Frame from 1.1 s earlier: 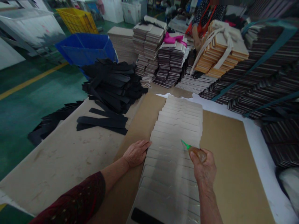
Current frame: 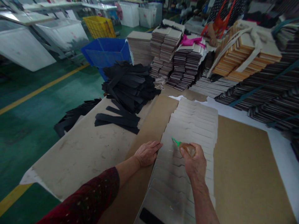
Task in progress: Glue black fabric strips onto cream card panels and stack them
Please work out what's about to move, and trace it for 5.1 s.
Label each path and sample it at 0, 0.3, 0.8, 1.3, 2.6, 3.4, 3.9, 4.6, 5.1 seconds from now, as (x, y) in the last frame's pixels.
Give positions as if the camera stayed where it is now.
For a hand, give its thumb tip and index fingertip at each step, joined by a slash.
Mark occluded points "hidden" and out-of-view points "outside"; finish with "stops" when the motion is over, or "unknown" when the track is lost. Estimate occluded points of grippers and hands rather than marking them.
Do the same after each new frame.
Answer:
amber glue bottle with green nozzle: (186, 149) (185, 148) (179, 147) (185, 144) (191, 144) (204, 148) (210, 153) (221, 159) (227, 157)
left hand: (156, 153)/(163, 145) (157, 153)/(163, 146) (156, 154)/(163, 146) (160, 135)/(166, 131) stops
right hand: (184, 148)/(190, 145) (181, 147)/(187, 143) (176, 147)/(183, 142) (181, 142)/(189, 141) (187, 143)/(193, 141) (201, 147)/(208, 146) (208, 151)/(214, 150) (217, 157)/(226, 158) (223, 154)/(231, 157)

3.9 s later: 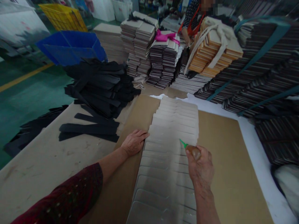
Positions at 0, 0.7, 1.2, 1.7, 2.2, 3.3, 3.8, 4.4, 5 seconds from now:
amber glue bottle with green nozzle: (192, 151) (203, 156) (208, 152) (198, 147) (195, 146) (186, 139) (181, 138) (168, 137) (159, 137)
right hand: (190, 150)/(196, 147) (199, 154)/(207, 153) (204, 150)/(212, 151) (195, 146)/(202, 145) (189, 144)/(197, 142) (183, 138)/(190, 135) (176, 137)/(184, 134) (164, 136)/(172, 134) (155, 135)/(163, 133)

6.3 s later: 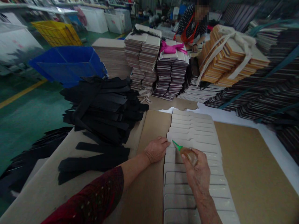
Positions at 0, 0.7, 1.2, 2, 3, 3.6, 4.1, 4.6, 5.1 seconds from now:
amber glue bottle with green nozzle: (188, 155) (201, 157) (210, 157) (236, 161) (219, 158) (203, 156) (196, 155) (187, 147) (193, 146)
left hand: (166, 149)/(170, 146) (167, 148)/(170, 145) (166, 148)/(170, 145) (165, 146)/(171, 144) (166, 147)/(170, 145) (167, 148)/(170, 145) (164, 143)/(168, 139) stops
right hand: (185, 154)/(191, 150) (199, 157)/(204, 153) (207, 156)/(213, 153) (231, 159)/(240, 158) (215, 156)/(221, 153) (199, 155)/(204, 152) (194, 152)/(200, 150) (184, 145)/(190, 142) (189, 146)/(195, 143)

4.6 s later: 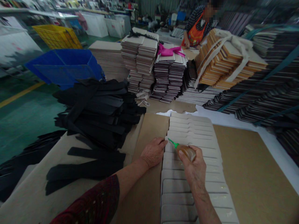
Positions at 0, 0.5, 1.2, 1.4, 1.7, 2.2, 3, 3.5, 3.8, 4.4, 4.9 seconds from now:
amber glue bottle with green nozzle: (185, 152) (192, 151) (201, 152) (201, 152) (212, 152) (219, 153) (227, 156) (228, 153) (228, 151) (220, 148) (215, 146)
left hand: (163, 148)/(168, 143) (163, 149)/(168, 143) (162, 148)/(168, 143) (162, 149)/(168, 143) (162, 148)/(168, 143) (162, 148)/(168, 143) (161, 145)/(166, 138) (163, 138)/(168, 133) stops
right hand: (182, 150)/(189, 147) (188, 152)/(194, 147) (198, 152)/(204, 149) (200, 152)/(205, 149) (209, 151)/(216, 149) (217, 152)/(223, 151) (222, 154)/(230, 154) unknown

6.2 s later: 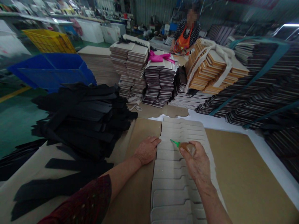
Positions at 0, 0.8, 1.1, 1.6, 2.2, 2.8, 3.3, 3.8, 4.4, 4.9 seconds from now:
amber glue bottle with green nozzle: (186, 147) (178, 149) (186, 145) (179, 143) (183, 144) (189, 143) (200, 143) (204, 145) (220, 146) (216, 147)
right hand: (185, 147)/(189, 143) (175, 148)/(181, 144) (183, 144)/(191, 141) (176, 142)/(181, 138) (182, 143)/(186, 140) (187, 143)/(192, 140) (196, 142)/(202, 140) (202, 145)/(207, 142) (215, 145)/(223, 143) (210, 146)/(218, 144)

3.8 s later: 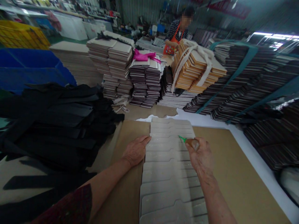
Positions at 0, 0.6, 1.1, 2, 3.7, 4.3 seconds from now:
amber glue bottle with green nozzle: (192, 143) (206, 143) (203, 145) (184, 141) (204, 140) (196, 137)
right hand: (190, 143)/(194, 140) (202, 143)/(208, 140) (197, 144)/(204, 142) (180, 142)/(186, 138) (200, 139)/(206, 138) (191, 137)/(197, 135)

